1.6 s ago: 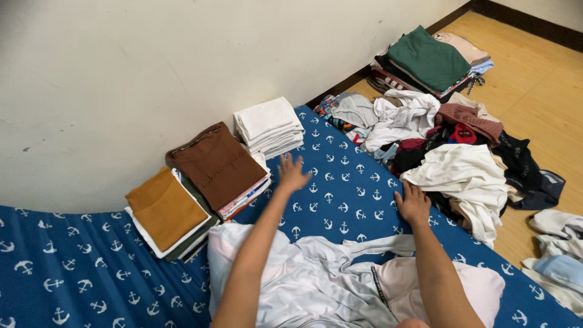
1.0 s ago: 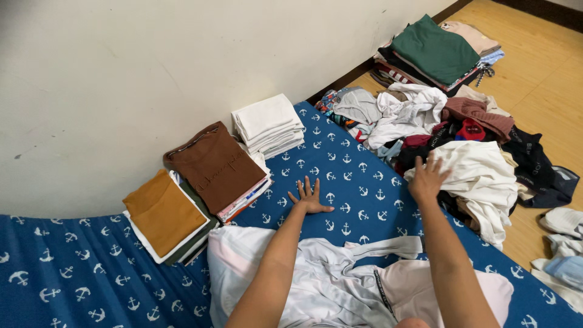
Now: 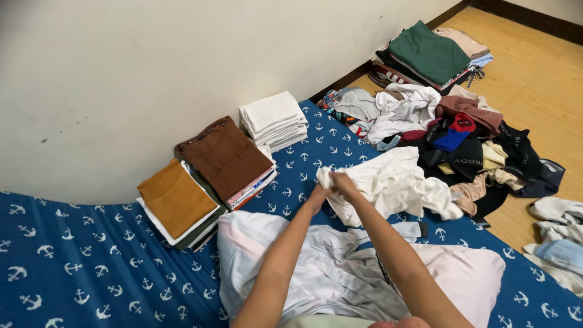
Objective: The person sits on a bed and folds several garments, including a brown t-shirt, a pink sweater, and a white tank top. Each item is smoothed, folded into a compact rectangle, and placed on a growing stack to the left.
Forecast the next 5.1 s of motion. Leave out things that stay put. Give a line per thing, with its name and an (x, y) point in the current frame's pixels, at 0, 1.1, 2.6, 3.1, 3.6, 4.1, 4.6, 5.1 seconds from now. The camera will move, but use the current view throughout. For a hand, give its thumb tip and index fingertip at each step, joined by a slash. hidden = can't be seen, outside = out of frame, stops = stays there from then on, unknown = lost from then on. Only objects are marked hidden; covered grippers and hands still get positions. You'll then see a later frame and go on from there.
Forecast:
white garment: (392, 184) (357, 200) (518, 169) (509, 191) stops
left hand: (338, 188)/(334, 174) (316, 187)/(315, 185) (321, 200)/(319, 182) (342, 214)/(328, 180) (345, 210)/(328, 173) stops
right hand: (329, 170)/(327, 178) (367, 199)/(384, 192) (491, 175)/(505, 166) (430, 152)/(440, 148) (455, 122)/(461, 116) (478, 122)/(484, 118) (470, 125)/(481, 119) (465, 114)/(473, 104)

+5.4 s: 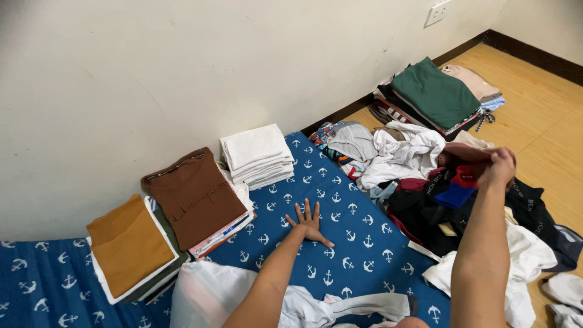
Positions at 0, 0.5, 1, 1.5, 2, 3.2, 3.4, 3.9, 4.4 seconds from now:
pink knit sweater vest: (475, 157) (445, 140) (358, 206) (361, 237) (350, 237) (340, 212) (340, 215) (352, 150) (332, 210)
left hand: (332, 248)/(315, 203) (337, 245)/(320, 202) (281, 212)/(289, 206) (338, 223)/(323, 190) (360, 184)/(359, 176) (280, 194)/(287, 178) (282, 185)/(286, 172) (287, 114)/(294, 106) (282, 229)/(285, 226)
right hand: (494, 148)/(498, 141) (505, 104)/(495, 100) (398, 161)/(387, 147) (375, 206)/(368, 199) (353, 200)/(348, 181) (444, 157)/(436, 154) (425, 150)/(418, 151) (453, 131)/(446, 121) (382, 245)/(375, 240)

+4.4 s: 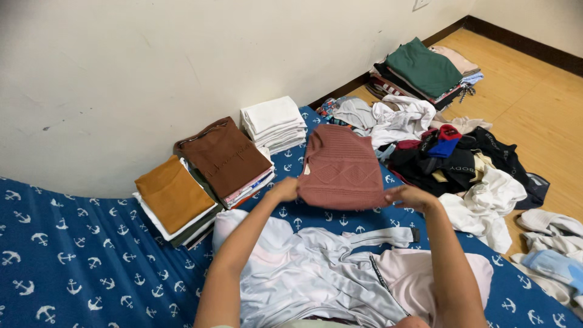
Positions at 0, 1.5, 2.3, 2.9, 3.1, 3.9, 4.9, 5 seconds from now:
pink knit sweater vest: (341, 170) (339, 182) stops
left hand: (295, 193)/(298, 191) (279, 197)/(281, 193) (273, 190)/(275, 188) (294, 195)/(298, 188) (324, 204)/(327, 192) (320, 180)/(301, 166) (340, 194)/(338, 180) (338, 193)/(336, 181)
right hand: (386, 197)/(380, 196) (376, 208)/(374, 187) (373, 206)/(371, 186) (376, 199)/(376, 185) (354, 198)/(355, 181) (350, 199)/(353, 183) (346, 191)/(351, 179) (340, 192)/(344, 179)

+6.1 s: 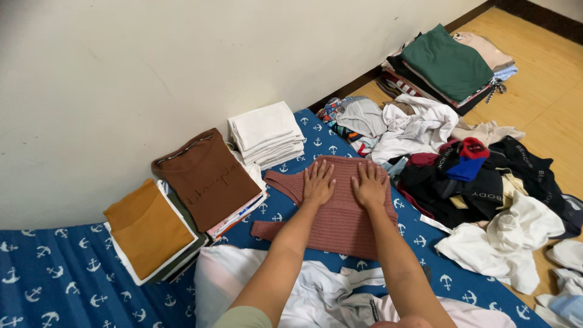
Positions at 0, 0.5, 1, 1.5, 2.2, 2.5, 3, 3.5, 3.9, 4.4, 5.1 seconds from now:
pink knit sweater vest: (339, 208) (341, 207) (345, 206) (345, 214) (341, 219) (339, 219) (342, 219) (340, 217) (337, 217) (339, 217) (343, 219)
left hand: (335, 180)/(332, 164) (302, 175)/(299, 161) (316, 178)/(308, 167) (301, 188)/(306, 186) (313, 204)/(308, 188) (294, 198)/(275, 185) (330, 199)/(326, 181) (346, 212)/(343, 193) (319, 205)/(310, 187) (306, 194)/(295, 182) (343, 217)/(341, 198)
right hand: (352, 178)/(361, 162) (375, 169)/(389, 160) (384, 170)/(384, 161) (405, 212)/(395, 204) (382, 226)/(380, 201) (382, 228)/(381, 200) (376, 206)/(376, 192) (349, 212)/(352, 194) (360, 211)/(368, 196) (373, 214)/(385, 198) (369, 215)/(379, 200)

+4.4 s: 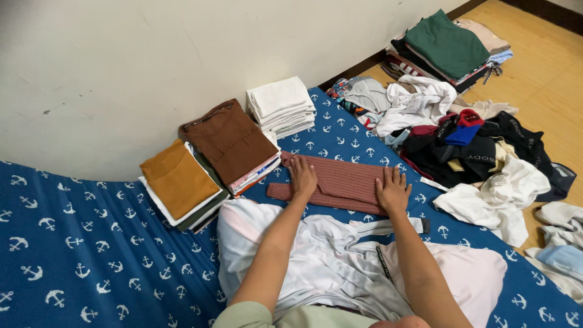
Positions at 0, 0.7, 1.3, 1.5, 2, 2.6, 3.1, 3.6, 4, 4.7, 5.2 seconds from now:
pink knit sweater vest: (344, 184) (348, 186) (347, 186) (348, 185) (349, 184) (351, 184) (360, 182) (390, 184) (374, 186) (354, 189) (344, 189)
left hand: (314, 163)/(303, 153) (348, 183)/(346, 166) (347, 188)/(345, 170) (347, 184)/(345, 168) (344, 186)/(342, 169) (343, 186)/(342, 170) (345, 188)/(346, 170) (385, 205)/(378, 177) (379, 188)/(380, 175) (338, 186)/(329, 170) (327, 188)/(317, 163)
right hand: (376, 179)/(387, 165) (373, 181)/(381, 167) (340, 181)/(338, 166) (355, 178)/(357, 163) (384, 176)/(399, 163) (379, 195)/(383, 168) (403, 184)/(402, 157) (426, 183)/(421, 156) (383, 182)/(385, 155) (370, 182)/(380, 166) (353, 187)/(363, 170)

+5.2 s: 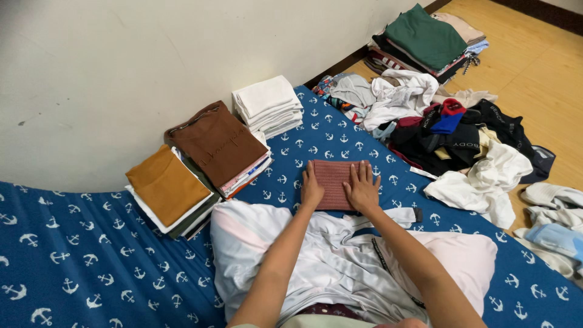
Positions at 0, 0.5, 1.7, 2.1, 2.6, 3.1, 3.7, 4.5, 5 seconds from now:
pink knit sweater vest: (335, 185) (336, 182) (340, 186) (332, 169) (303, 147) (226, 111) (224, 136) (175, 175) (169, 178)
left hand: (319, 185)/(308, 160) (348, 182)/(350, 163) (323, 172)/(318, 172) (303, 144)/(328, 159) (290, 149)/(298, 139) (209, 126)/(215, 118) (211, 141)/(205, 131) (159, 186)/(149, 177) (152, 193)/(118, 190)
right hand: (344, 182)/(353, 164) (346, 183)/(350, 164) (356, 176)/(352, 177) (333, 178)/(330, 162) (333, 171)/(338, 153) (341, 193)/(343, 178) (342, 192)/(343, 180) (342, 187)/(342, 175) (336, 184)/(337, 174)

